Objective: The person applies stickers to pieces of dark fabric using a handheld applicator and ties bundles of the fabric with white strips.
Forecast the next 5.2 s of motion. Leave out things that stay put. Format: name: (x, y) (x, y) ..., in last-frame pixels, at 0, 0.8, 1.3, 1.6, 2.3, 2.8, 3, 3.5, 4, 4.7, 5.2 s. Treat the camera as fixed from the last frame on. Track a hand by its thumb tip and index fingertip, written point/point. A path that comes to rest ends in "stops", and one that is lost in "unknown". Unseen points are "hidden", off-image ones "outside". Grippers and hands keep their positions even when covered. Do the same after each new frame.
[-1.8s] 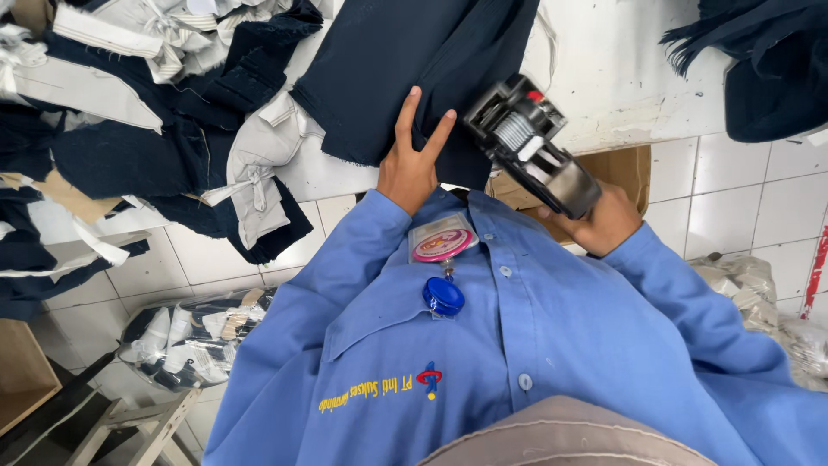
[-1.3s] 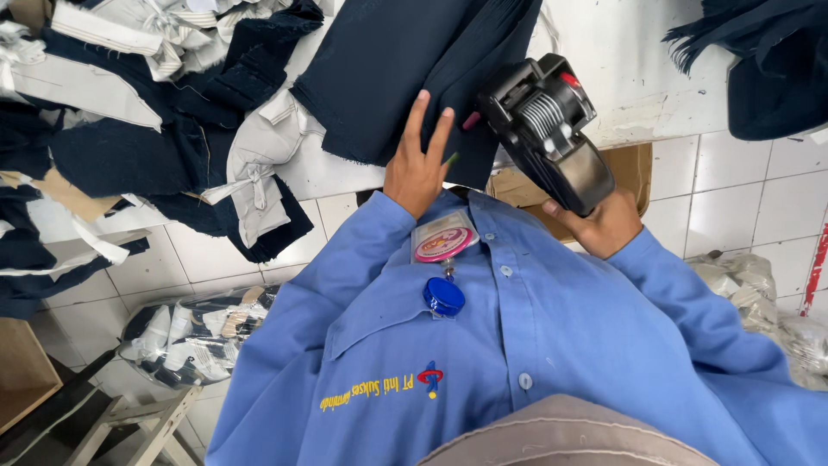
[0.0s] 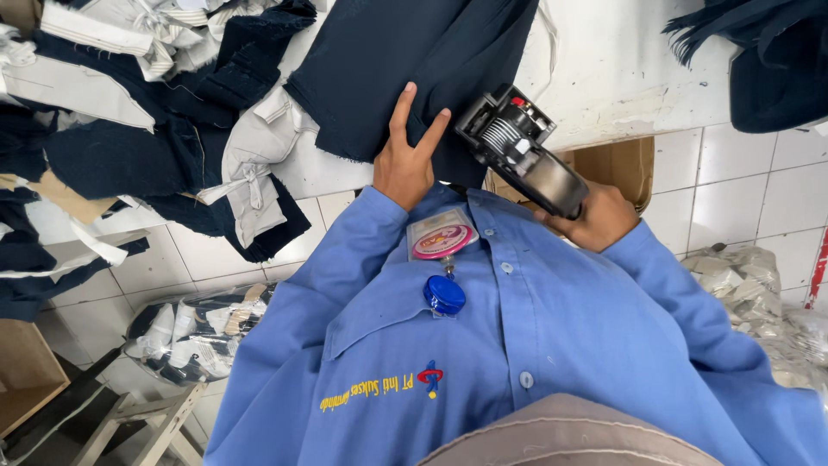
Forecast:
black handheld label gun: (520, 149) (546, 139) (575, 106) (617, 57) (610, 68) (610, 68) (610, 68) (610, 68) (606, 101) (527, 122) (533, 116)
stack of rectangular navy fabric pieces: (414, 74) (416, 69) (423, 68) (420, 59) (426, 56) (419, 64) (419, 62) (420, 62) (410, 66) (403, 75) (403, 69)
left hand: (420, 152)/(447, 118) (455, 160)/(452, 122) (352, 83)/(376, 55) (354, 87)/(369, 45) (402, 102)/(401, 96) (467, 170)/(464, 165) (463, 170)/(462, 165) (387, 105)/(372, 81) (450, 145)/(450, 136) (408, 146)/(437, 114) (433, 163)/(443, 112)
right hand: (539, 219)/(558, 196) (548, 213)/(569, 196) (574, 186)/(594, 171) (605, 118)/(713, 47) (641, 111)/(730, 65) (519, 116)/(517, 95) (519, 112)/(508, 105) (467, 114)/(489, 100) (579, 171)/(604, 160) (528, 198)/(537, 163) (537, 200)/(566, 202)

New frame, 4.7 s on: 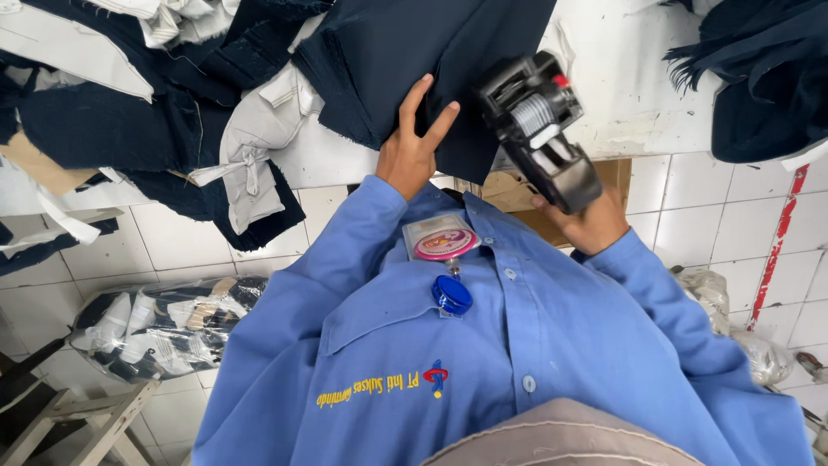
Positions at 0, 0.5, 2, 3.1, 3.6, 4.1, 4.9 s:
black handheld label gun: (541, 129) (544, 125) (540, 134) (544, 140) (538, 137) (550, 139) (551, 158)
left hand: (420, 142)/(455, 113) (441, 163)/(460, 112) (434, 146)/(461, 106) (448, 154)/(463, 114) (413, 138)/(457, 106) (452, 157)/(461, 115) (358, 48)/outside
right hand: (536, 203)/(545, 171) (542, 206)/(568, 211) (539, 212)/(550, 204) (546, 214)/(565, 209) (535, 215)/(549, 212) (544, 213)/(570, 220) (549, 222)/(560, 202)

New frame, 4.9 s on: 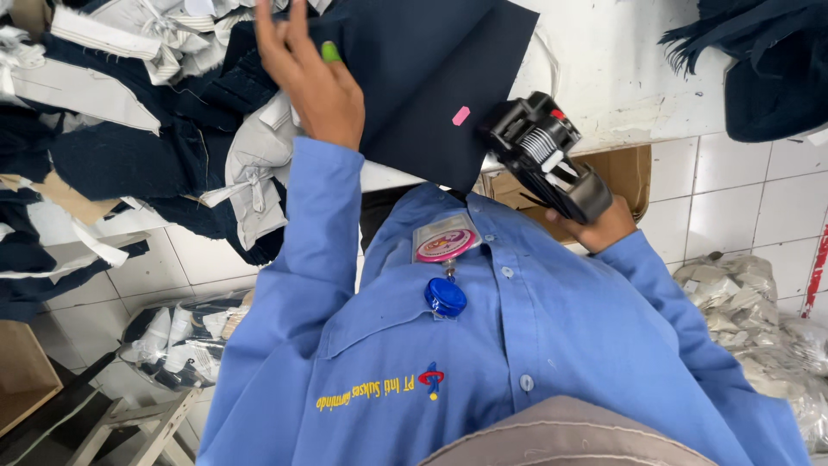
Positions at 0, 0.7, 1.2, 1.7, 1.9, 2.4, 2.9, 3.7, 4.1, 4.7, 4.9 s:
black handheld label gun: (546, 155) (521, 137) (540, 132) (518, 147) (537, 129) (526, 148) (532, 135) (581, 135) (588, 125) (550, 109) (536, 119)
stack of rectangular navy fabric pieces: (417, 78) (414, 81) (413, 79) (412, 81) (411, 81) (409, 82) (415, 80) (427, 74) (425, 66) (418, 59) (421, 59)
left hand: (338, 67)/(326, 22) (426, 142)/(446, 116) (448, 170)/(450, 125) (428, 153)/(444, 123) (439, 157)/(443, 123) (435, 161)/(446, 130) (424, 150)/(440, 125) (352, 65)/(366, 38) (454, 135)/(459, 121) (460, 155)/(465, 105) (429, 143)/(464, 108)
right hand: (548, 220)/(559, 199) (531, 209)/(553, 191) (542, 209)/(567, 210) (532, 216)/(558, 197) (535, 210)/(559, 202) (541, 221)/(563, 209) (530, 214)/(556, 212) (572, 208)/(585, 179) (567, 195)/(588, 162) (551, 186)/(588, 202) (549, 191)/(572, 193)

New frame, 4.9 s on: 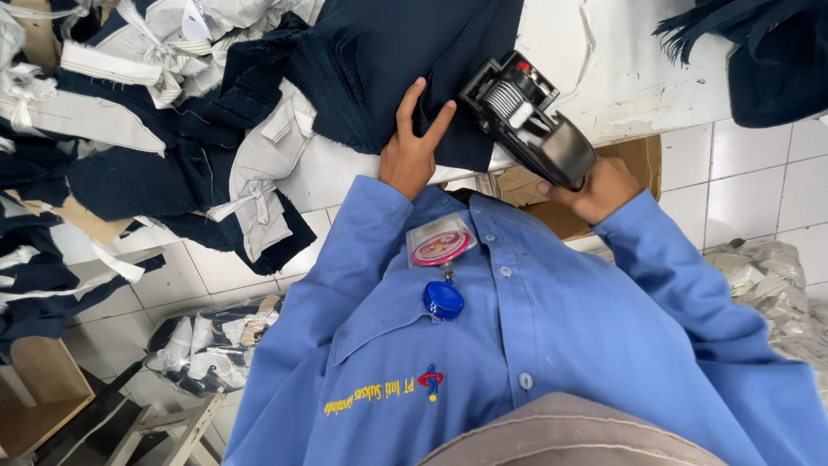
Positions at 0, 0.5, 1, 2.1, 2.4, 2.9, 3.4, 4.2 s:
black handheld label gun: (527, 119) (544, 107) (520, 127) (572, 138) (525, 117) (556, 119) (589, 132) (664, 81)
left hand: (422, 149)/(452, 113) (438, 158)/(452, 112) (414, 154)/(452, 115) (466, 159)/(455, 150) (420, 139)/(432, 124) (432, 140)/(437, 113) (428, 153)/(436, 118) (456, 196)/(454, 154)
right hand: (543, 190)/(568, 191) (544, 185)/(580, 197) (536, 199)/(564, 189) (560, 205)/(585, 187) (538, 199)/(558, 182) (548, 195)/(570, 180) (567, 192)/(598, 165) (638, 145)/(681, 136)

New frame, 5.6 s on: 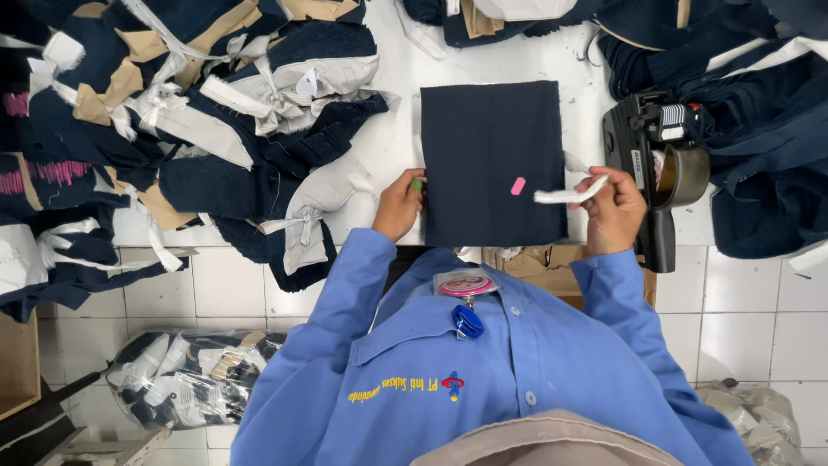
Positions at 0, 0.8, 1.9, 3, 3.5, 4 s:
stack of rectangular navy fabric pieces: (493, 164) (490, 167) (475, 190) (460, 182) (456, 182) (460, 188)
white fabric tie strip: (567, 195) (579, 167) (408, 172) (456, 192) (465, 184) (467, 192)
left hand: (414, 193)/(427, 179) (288, 148)/(251, 111) (462, 181)/(472, 205) (445, 183)/(458, 208) (403, 184)/(416, 200) (417, 170)/(434, 198)
right hand: (600, 185)/(595, 178) (588, 175)/(588, 161) (423, 168)/(431, 172) (544, 216)/(552, 188) (610, 203)/(605, 204) (578, 181)/(568, 189)

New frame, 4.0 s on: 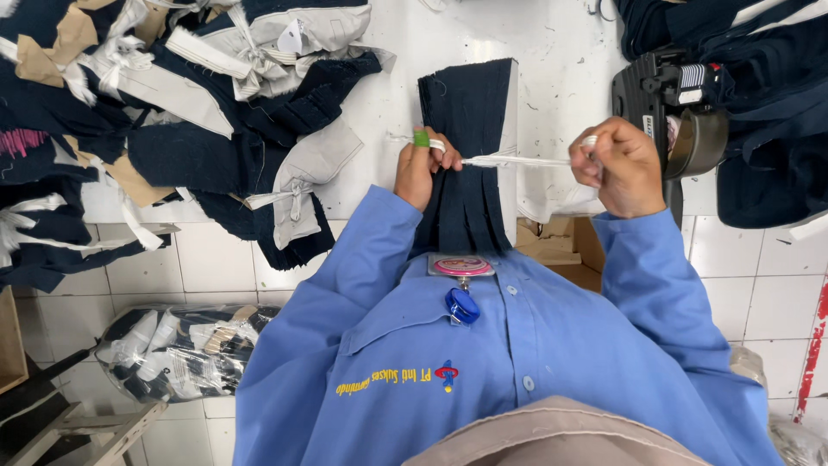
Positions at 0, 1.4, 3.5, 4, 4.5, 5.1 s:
tied navy fabric bundle with curved grey top piece: (300, 192) (300, 192) (300, 192) (300, 192) (298, 175) (340, 163)
left hand: (421, 135)/(439, 167) (478, 159)/(478, 165) (435, 154)/(433, 137) (350, 125)/(339, 105) (256, 162)/(223, 148) (348, 209)/(343, 199)
right hand: (601, 147)/(588, 156) (503, 161)/(488, 160) unknown

